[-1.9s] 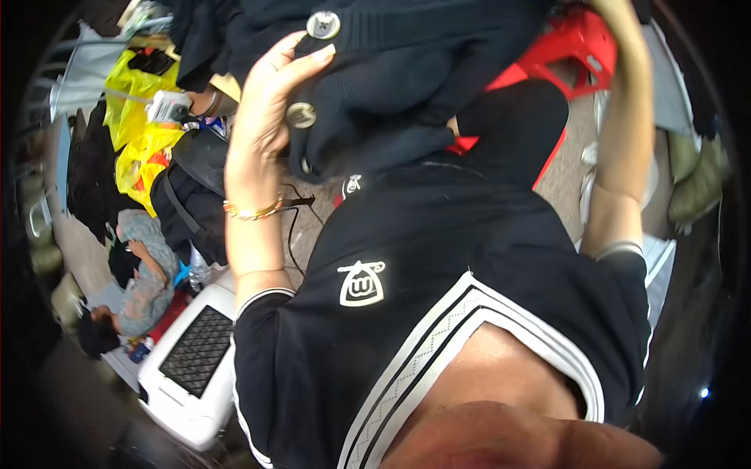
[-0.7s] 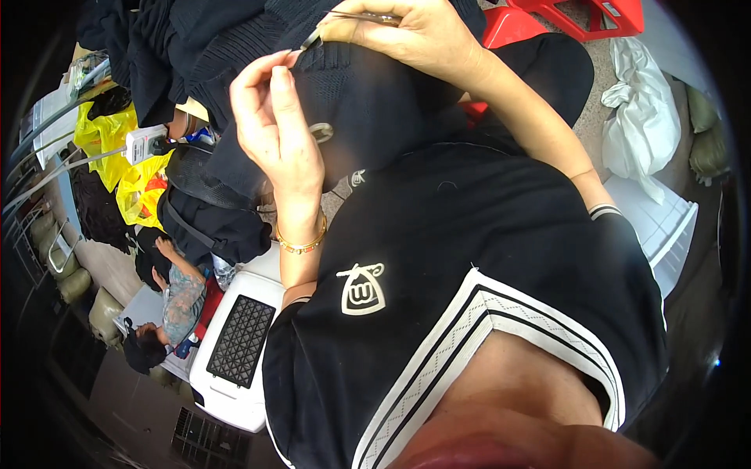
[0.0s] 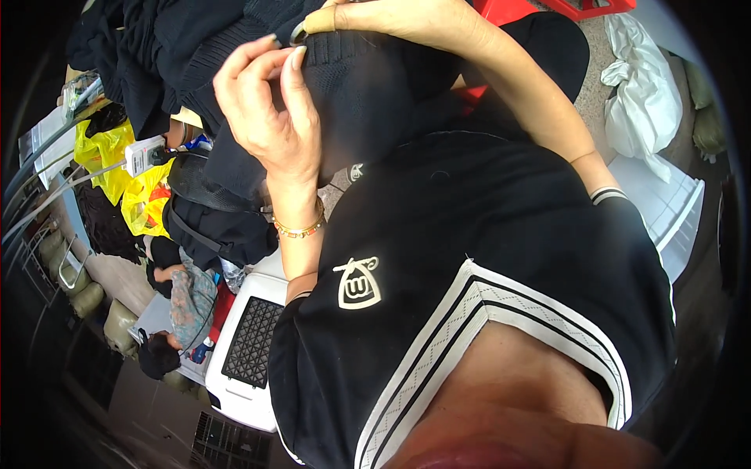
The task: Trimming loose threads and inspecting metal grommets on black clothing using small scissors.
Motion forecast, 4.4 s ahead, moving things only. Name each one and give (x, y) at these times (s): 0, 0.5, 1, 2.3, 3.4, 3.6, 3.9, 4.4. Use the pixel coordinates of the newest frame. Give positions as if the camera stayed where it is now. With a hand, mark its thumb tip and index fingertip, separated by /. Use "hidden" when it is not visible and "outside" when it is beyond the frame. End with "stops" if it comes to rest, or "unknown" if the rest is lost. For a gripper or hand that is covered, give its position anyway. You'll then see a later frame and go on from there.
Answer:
black knit cardigan with buttons: (358, 94) (366, 86) (353, 91) (344, 79) (350, 110) (355, 111) (361, 108) (397, 112)
small metal thread snips: (367, 2) (371, 5) (376, 8) (309, 23) hidden hidden hidden (403, 51)
left hand: (294, 52)/(286, 51) (297, 51)/(280, 38) (288, 50)/(279, 37) (278, 39)/(280, 37) (238, 118)/(232, 105) (311, 134)/(284, 116) (310, 130)/(289, 111) (344, 94)/(308, 69)
right hand: (319, 20)/(321, 12) (320, 16)/(343, 11) (351, 32)/outside (339, 17)/outside (343, 15)/outside (342, 15)/outside (372, 22)/outside (418, 74)/(390, 4)

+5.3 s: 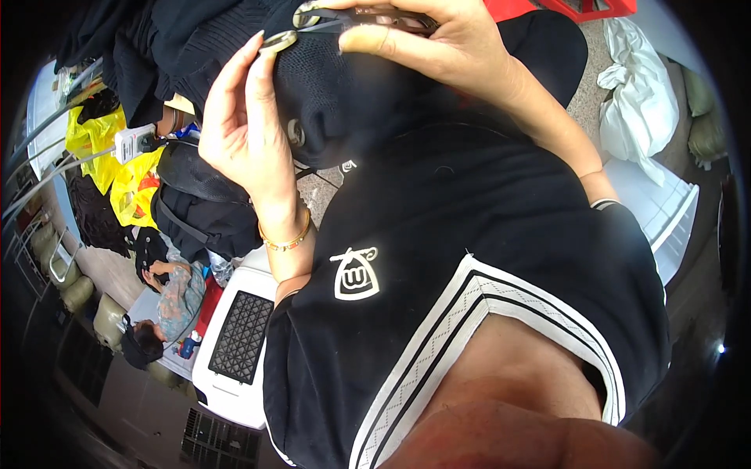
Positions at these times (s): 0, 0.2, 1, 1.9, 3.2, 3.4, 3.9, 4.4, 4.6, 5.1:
black knit cardigan with buttons: (334, 88) (326, 91) (319, 90) (328, 79) (401, 40) (394, 39) (390, 60) (399, 67) (390, 55) (381, 63)
small metal thread snips: (354, 21) (336, 25) (311, 37) (314, 19) hidden hidden hidden hidden hidden (411, 11)
left hand: (265, 58)/(250, 36) (252, 59)/(248, 43) (251, 60)/(259, 47) (270, 39)/(277, 21) (322, 68)/outside (283, 66)/(267, 30) (322, 39)/outside (339, 38)/(335, 1) (315, 21)/outside (318, 13)/outside
right hand: (356, 40)/outside (343, 38)/outside (341, 28)/(321, 7) (358, 19)/(343, 0) outside unknown

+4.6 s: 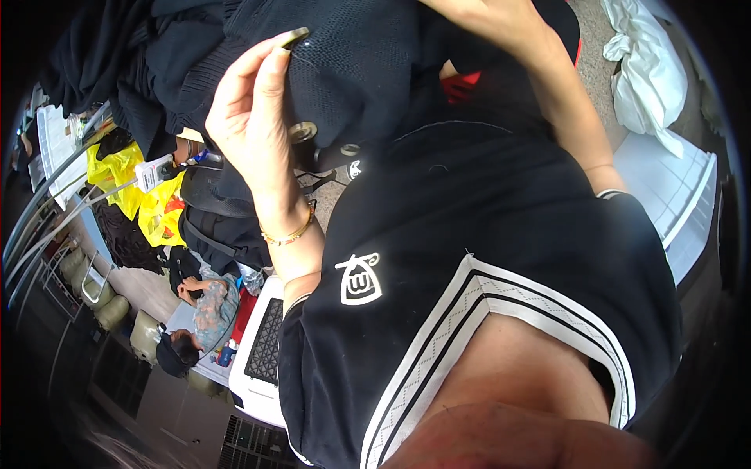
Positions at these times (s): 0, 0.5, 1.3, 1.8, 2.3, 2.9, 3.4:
black knit cardigan with buttons: (352, 70) (340, 81) (353, 75) (350, 71) (350, 65) (350, 69) (324, 78)
small metal thread snips: hidden (348, 30) (344, 25) (357, 9) hidden hidden hidden
left hand: (276, 56)/(270, 37) (273, 51)/(276, 31) (297, 42)/(296, 22) (290, 33)/(292, 15) (288, 82)/(278, 42) (264, 89)/(237, 40) (239, 71)/(242, 41)
right hand: outside (367, 33)/(333, 1) (373, 23)/outside (361, 9)/outside outside outside outside

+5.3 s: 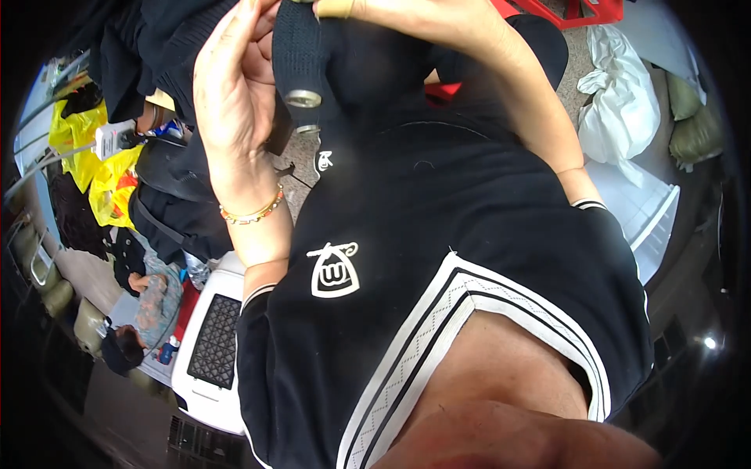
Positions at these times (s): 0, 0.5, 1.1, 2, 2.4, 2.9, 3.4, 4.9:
black knit cardigan with buttons: (346, 64) (329, 44) (336, 49) (292, 72) (292, 69) (291, 74) (333, 37) (337, 9)
small metal thread snips: hidden hidden hidden (337, 25) (317, 19) (313, 20) hidden outside
left hand: (220, 17)/outside (238, 75)/(246, 43) (270, 54)/(265, 13) (242, 37)/(248, 18) (249, 30)/(250, 12) (251, 36)/(254, 18) outside (303, 25)/outside
right hand: (327, 6)/outside outside outside (344, 32)/outside (337, 19)/outside (331, 21)/(319, 3) outside (298, 11)/(306, 6)

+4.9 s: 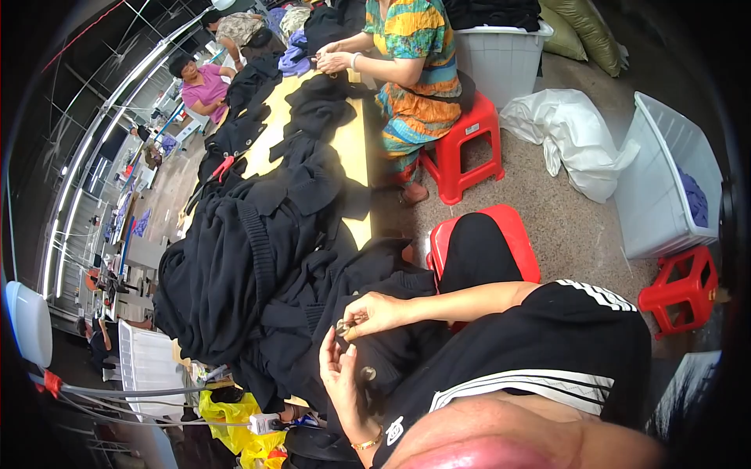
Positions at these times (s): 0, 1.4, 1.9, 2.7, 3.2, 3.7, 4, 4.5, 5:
black knit cardigan with buttons: (364, 328) (353, 343) (348, 338) (347, 336) (345, 346) (351, 347) (341, 326) (342, 343) (361, 357)
right hand: (348, 337)/(351, 331) (341, 336)/(343, 328) (349, 341)/(354, 333) (349, 337)/(352, 328) (343, 341)/(342, 336) (355, 333)/(354, 327) (347, 332)/(344, 327) (331, 324)/(333, 319) (338, 315)/(340, 315)

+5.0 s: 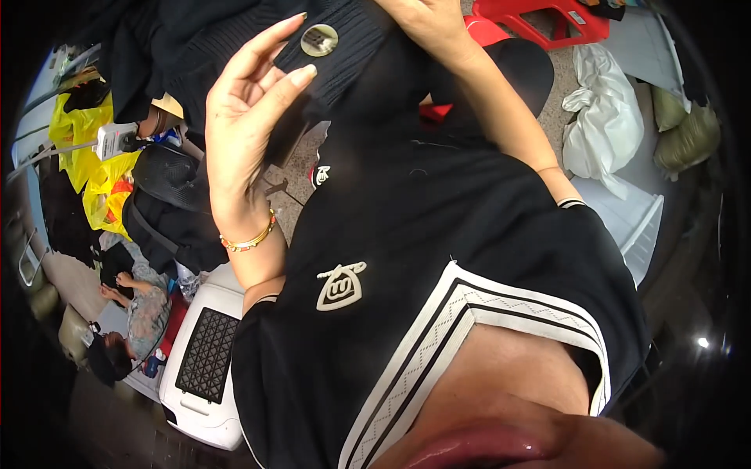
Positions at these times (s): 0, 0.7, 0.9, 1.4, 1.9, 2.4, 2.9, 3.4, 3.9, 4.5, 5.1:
black knit cardigan with buttons: (329, 70) (323, 83) (321, 82) (324, 88) (324, 87) (322, 90) (330, 87) (355, 78) (340, 55) (411, 37) (409, 42)
small metal thread snips: hidden (354, 46) (339, 51) (334, 53) (326, 52) (359, 49) (389, 84) (437, 63) (426, 41) outside (469, 7)
left hand: (309, 76)/(295, 24) (311, 56)/(298, 27) (308, 61)/(295, 35) (294, 66)/(293, 53) (293, 62)/(287, 60) (271, 64)/(274, 34) (307, 58)/(306, 17) (339, 49)/(342, 6) (339, 29)/outside (390, 4)/outside (381, 2)/outside
right hand: outside (360, 43)/(348, 11) (372, 52)/(342, 22) (350, 62)/(333, 25) (342, 66)/(329, 39) (348, 54)/(330, 15) (370, 85)/(354, 58) (383, 66)/(387, 29) (374, 36)/outside outside (456, 17)/outside

